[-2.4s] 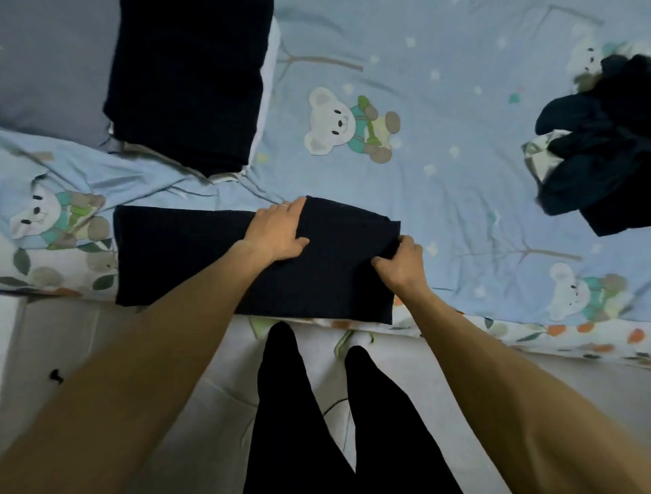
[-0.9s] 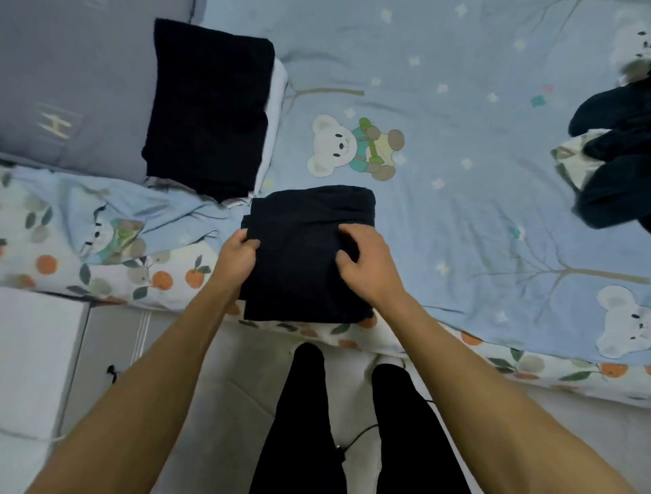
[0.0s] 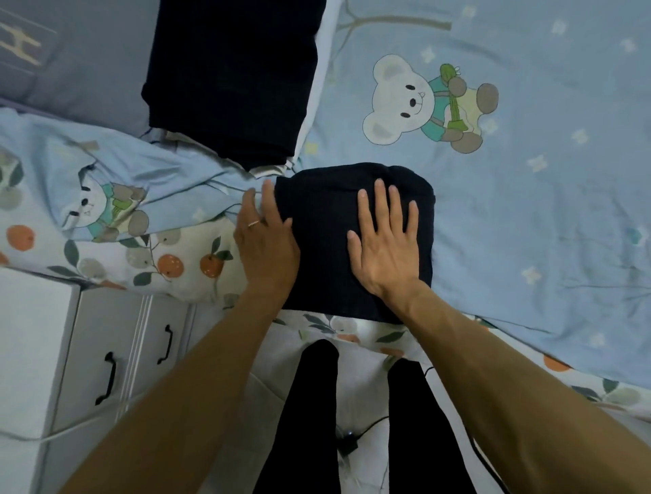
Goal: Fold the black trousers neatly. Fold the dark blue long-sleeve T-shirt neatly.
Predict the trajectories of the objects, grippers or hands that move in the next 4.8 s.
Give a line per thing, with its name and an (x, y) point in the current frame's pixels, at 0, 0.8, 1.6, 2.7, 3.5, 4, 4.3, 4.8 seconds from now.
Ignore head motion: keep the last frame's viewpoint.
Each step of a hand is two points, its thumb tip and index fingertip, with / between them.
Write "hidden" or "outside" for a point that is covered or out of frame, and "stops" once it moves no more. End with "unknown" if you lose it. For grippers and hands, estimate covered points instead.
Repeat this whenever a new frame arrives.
black trousers: (346, 242) (339, 244) (228, 26) (212, 23) stops
dark blue long-sleeve T-shirt: outside outside outside outside outside outside (610, 228) (644, 268)
left hand: (286, 219)/(265, 190) (310, 223)/(291, 229) (144, 45)/(161, 70) outside outside unknown
right hand: (353, 231)/(368, 191) (399, 239)/(418, 235) outside outside outside outside outside unknown

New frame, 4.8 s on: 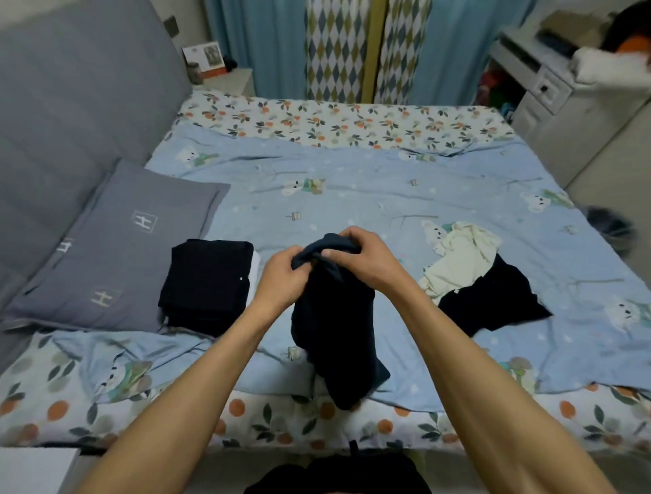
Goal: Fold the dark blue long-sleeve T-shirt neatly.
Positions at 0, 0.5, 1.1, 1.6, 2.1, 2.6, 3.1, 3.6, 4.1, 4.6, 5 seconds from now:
dark blue long-sleeve T-shirt: (338, 321) (317, 297) (318, 292) (315, 286) (309, 312) (311, 297) (309, 312) (309, 336) (303, 335) (286, 332) (281, 335)
left hand: (312, 259)/(316, 258) (300, 253)/(283, 230) (289, 245)/(288, 238) (278, 216)/(293, 215) (283, 280)/(274, 250) (296, 230)/(299, 222) (296, 260)/(290, 248) (309, 288)/(317, 273) (280, 284)/(291, 289) (242, 282)/(242, 290) (228, 284)/(216, 292)
right hand: (323, 252)/(333, 250) (358, 248)/(350, 253) (364, 255)/(356, 255) (360, 269)/(363, 272) (356, 233)/(344, 234) (320, 244)/(330, 231) (350, 251)/(348, 254) (335, 269)/(332, 267) (328, 291)/(321, 281) (276, 306)/(281, 303) (255, 298)/(247, 289)

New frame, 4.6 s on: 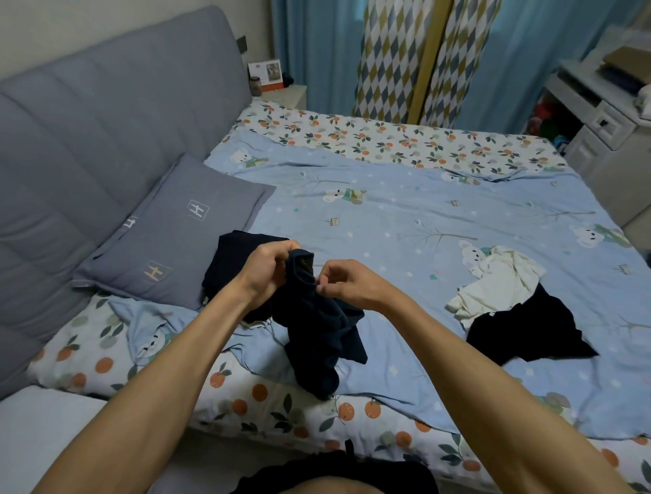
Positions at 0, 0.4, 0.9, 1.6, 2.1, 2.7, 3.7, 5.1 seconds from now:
dark blue long-sleeve T-shirt: (317, 324) (310, 326) (311, 325) (315, 304) (332, 315) (342, 327) outside outside
left hand: (295, 258)/(294, 265) (282, 259)/(271, 264) (282, 257)/(288, 265) (288, 231)/(281, 235) (285, 250)/(295, 253) (302, 301)/(314, 292) (373, 446)/(384, 448) outside
right hand: (319, 289)/(323, 287) (302, 277)/(295, 268) (304, 265)/(310, 268) (375, 265)/(370, 265) (408, 272)/(404, 273) (418, 332)/(425, 322) outside outside

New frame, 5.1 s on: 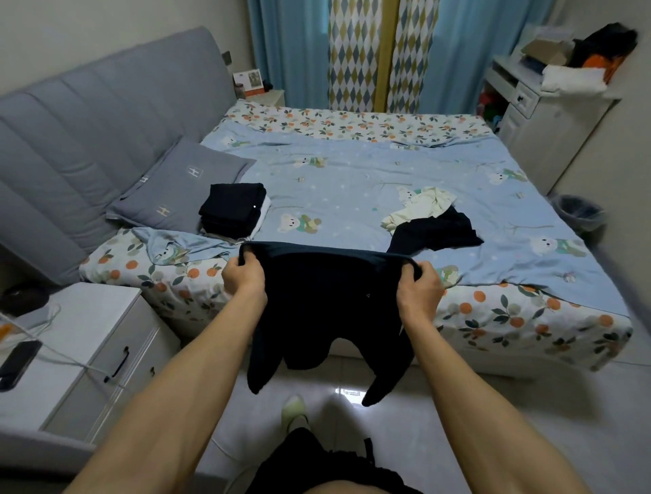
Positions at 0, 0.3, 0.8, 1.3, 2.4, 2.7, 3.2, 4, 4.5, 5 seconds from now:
dark blue long-sleeve T-shirt: (325, 304) (324, 314) (316, 291) (320, 273) (318, 314) (321, 315) (312, 317) (307, 315) (311, 305) (320, 291)
left hand: (244, 248)/(255, 260) (247, 241)/(252, 257) (252, 190)/(254, 200) (274, 152)/(275, 161) (306, 201)/(305, 203) (320, 213)/(317, 200) (354, 219)/(355, 212) (366, 217)/(369, 218) (380, 211)/(383, 215) (399, 199)/(402, 201)
right hand: (410, 265)/(405, 271) (400, 264)/(404, 279) (368, 208)/(378, 217) (353, 156)/(359, 170) (353, 205)/(356, 207) (351, 213)/(358, 207) (374, 231)/(379, 220) (386, 238)/(387, 238) (398, 248)/(399, 248) (420, 221)/(419, 219)

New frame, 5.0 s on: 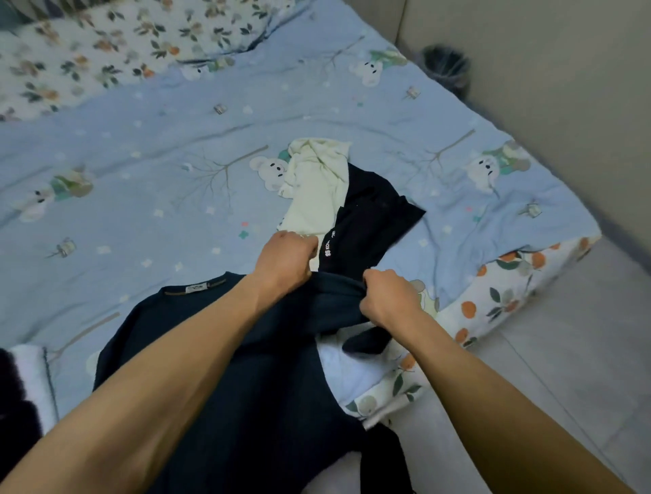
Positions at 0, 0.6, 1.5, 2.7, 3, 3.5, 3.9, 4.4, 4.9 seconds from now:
dark blue long-sleeve T-shirt: (249, 392) (253, 405) (254, 380) (254, 380) (254, 380) (211, 374) (217, 375) (224, 370) (231, 366)
left hand: (304, 256)/(309, 254) (312, 217)/(317, 208) (249, 299)/(253, 300) (179, 302)/(165, 290) (203, 304)/(191, 290) (346, 268)/(347, 264) (386, 272)/(387, 279) (238, 397)/(246, 379) (175, 432)/(180, 430)
right hand: (374, 296)/(369, 291) (421, 243)/(420, 240) (323, 267)/(316, 270) (209, 290)/(205, 273) (244, 288)/(238, 269) (405, 273)/(401, 244) (390, 285)/(385, 284) (297, 342)/(288, 341) (236, 390)/(227, 388)

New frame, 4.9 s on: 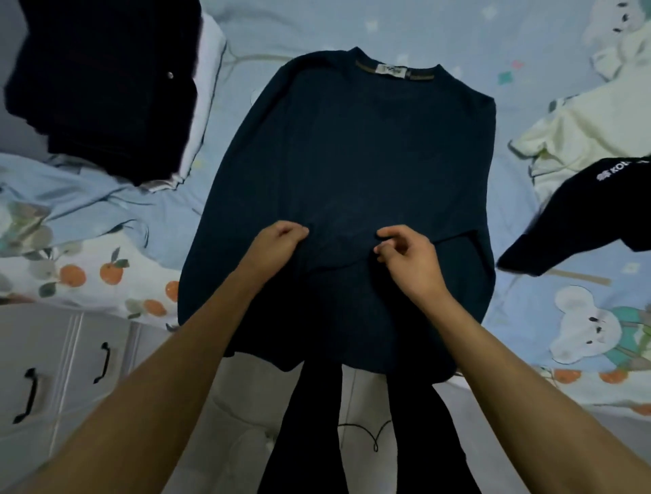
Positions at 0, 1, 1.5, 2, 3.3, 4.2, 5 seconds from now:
dark blue long-sleeve T-shirt: (346, 214) (337, 234) (318, 211) (320, 194) (356, 212) (361, 207) (374, 218)
left hand: (307, 228)/(307, 231) (515, 128)/(504, 139) (482, 206)/(483, 164) (437, 290)/(445, 255) (297, 264)/(293, 266) (318, 258)/(316, 260) (230, 293)/(223, 293)
right hand: (385, 243)/(377, 234) (528, 237)/(524, 246) (489, 256)/(481, 263) (443, 343)/(443, 337) (364, 271)/(362, 282) (364, 278)/(368, 280) (325, 312)/(330, 323)

